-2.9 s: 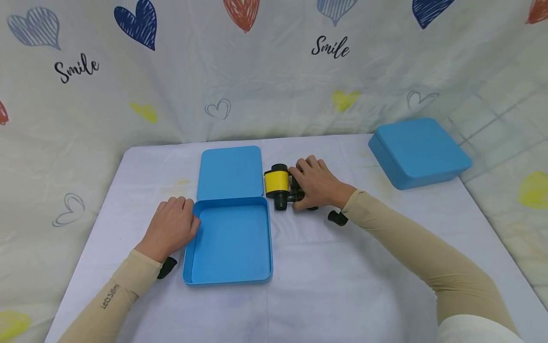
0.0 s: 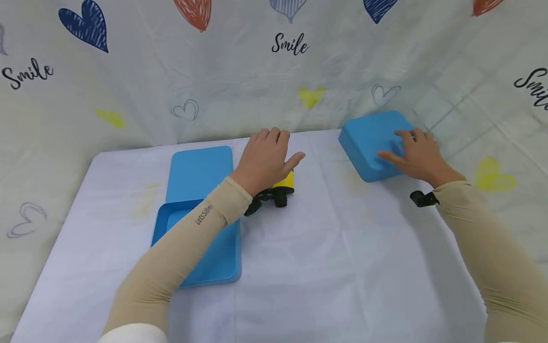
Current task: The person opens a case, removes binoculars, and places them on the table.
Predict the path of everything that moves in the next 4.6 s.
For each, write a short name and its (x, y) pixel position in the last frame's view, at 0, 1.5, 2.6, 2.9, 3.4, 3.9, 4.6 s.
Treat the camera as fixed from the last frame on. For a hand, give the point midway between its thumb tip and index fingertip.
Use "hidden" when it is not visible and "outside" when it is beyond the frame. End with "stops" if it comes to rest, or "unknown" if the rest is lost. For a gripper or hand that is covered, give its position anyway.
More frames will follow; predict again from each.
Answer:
blue plastic case base: (378, 154) (379, 156) (368, 169) (365, 172) (360, 174) (358, 177) (352, 180)
blue plastic case lid: (384, 140) (381, 143) (370, 157) (367, 160) (363, 162) (360, 165) (354, 167)
left hand: (299, 151) (355, 164) (353, 167) (351, 170) (347, 175) (344, 179) (340, 184)
right hand: (397, 142) (417, 153) (406, 164) (404, 170) (399, 173) (397, 175) (391, 178)

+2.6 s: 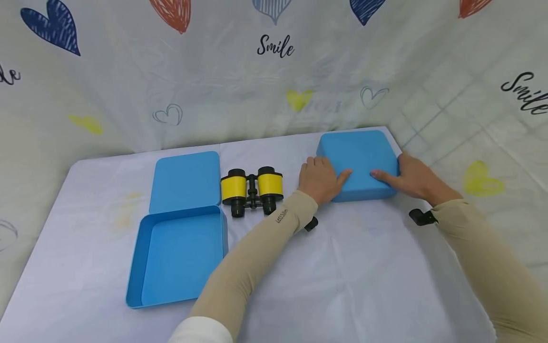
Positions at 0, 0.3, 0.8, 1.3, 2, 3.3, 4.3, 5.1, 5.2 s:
blue plastic case base: (358, 172) (355, 175) (351, 178) (349, 182) (342, 184) (339, 195) (340, 209) (340, 220) (341, 221)
blue plastic case lid: (360, 160) (357, 163) (353, 166) (351, 169) (344, 171) (341, 183) (342, 199) (343, 209) (343, 211)
left hand: (344, 171) (341, 174) (337, 180) (334, 183) (330, 189) (325, 200) (325, 220) (324, 234) (324, 235)
right hand: (396, 167) (394, 173) (390, 176) (387, 178) (382, 182) (380, 194) (382, 211) (384, 224) (384, 225)

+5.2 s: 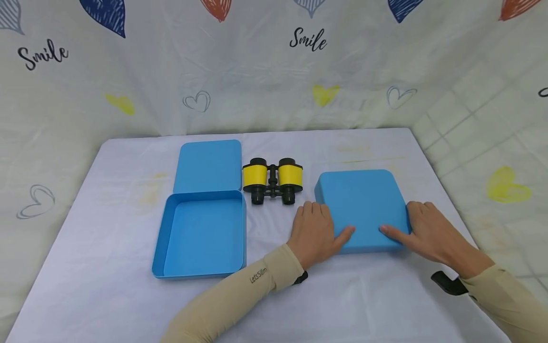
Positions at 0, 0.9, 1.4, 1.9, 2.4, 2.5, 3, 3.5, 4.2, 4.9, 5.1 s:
left hand: (344, 229) (342, 235) (332, 219) (329, 202) (331, 205) (330, 206) (331, 209) (331, 210) (332, 208) (333, 196) (332, 190)
right hand: (405, 225) (405, 229) (411, 219) (405, 207) (404, 206) (404, 208) (402, 208) (404, 208) (405, 206) (407, 195) (406, 189)

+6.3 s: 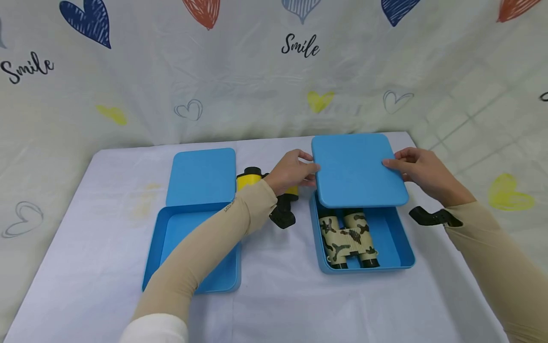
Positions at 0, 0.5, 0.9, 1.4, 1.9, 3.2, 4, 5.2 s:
blue plastic case lid: (358, 170) (351, 158) (347, 154) (342, 152) (342, 160) (339, 164) stops
left hand: (324, 163) (319, 153) (317, 148) (314, 145) (315, 148) (332, 167) (330, 205) (328, 215)
right hand: (396, 161) (389, 150) (383, 144) (376, 143) (376, 151) (383, 153) (378, 178) (356, 240)

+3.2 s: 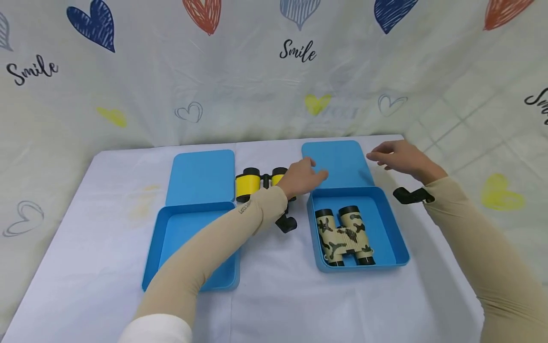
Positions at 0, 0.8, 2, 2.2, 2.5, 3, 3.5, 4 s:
left hand: (328, 168) (327, 205) (325, 214) stops
right hand: (378, 154) (373, 178) (352, 238) (351, 243) (350, 244) (349, 244) (351, 242) (359, 237)

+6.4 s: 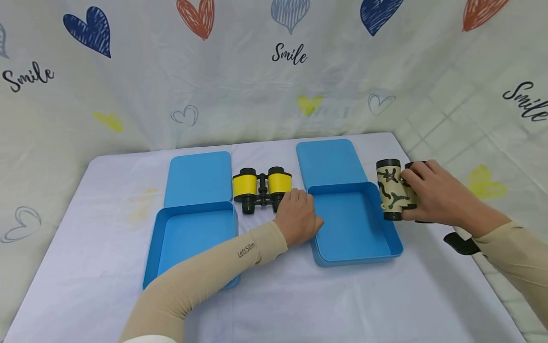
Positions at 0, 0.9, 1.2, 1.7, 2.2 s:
camouflage binoculars: (405, 190) (419, 191) (416, 195) (407, 203) (404, 203)
right hand: (411, 196) (425, 196) (422, 200) (413, 208) (409, 210)

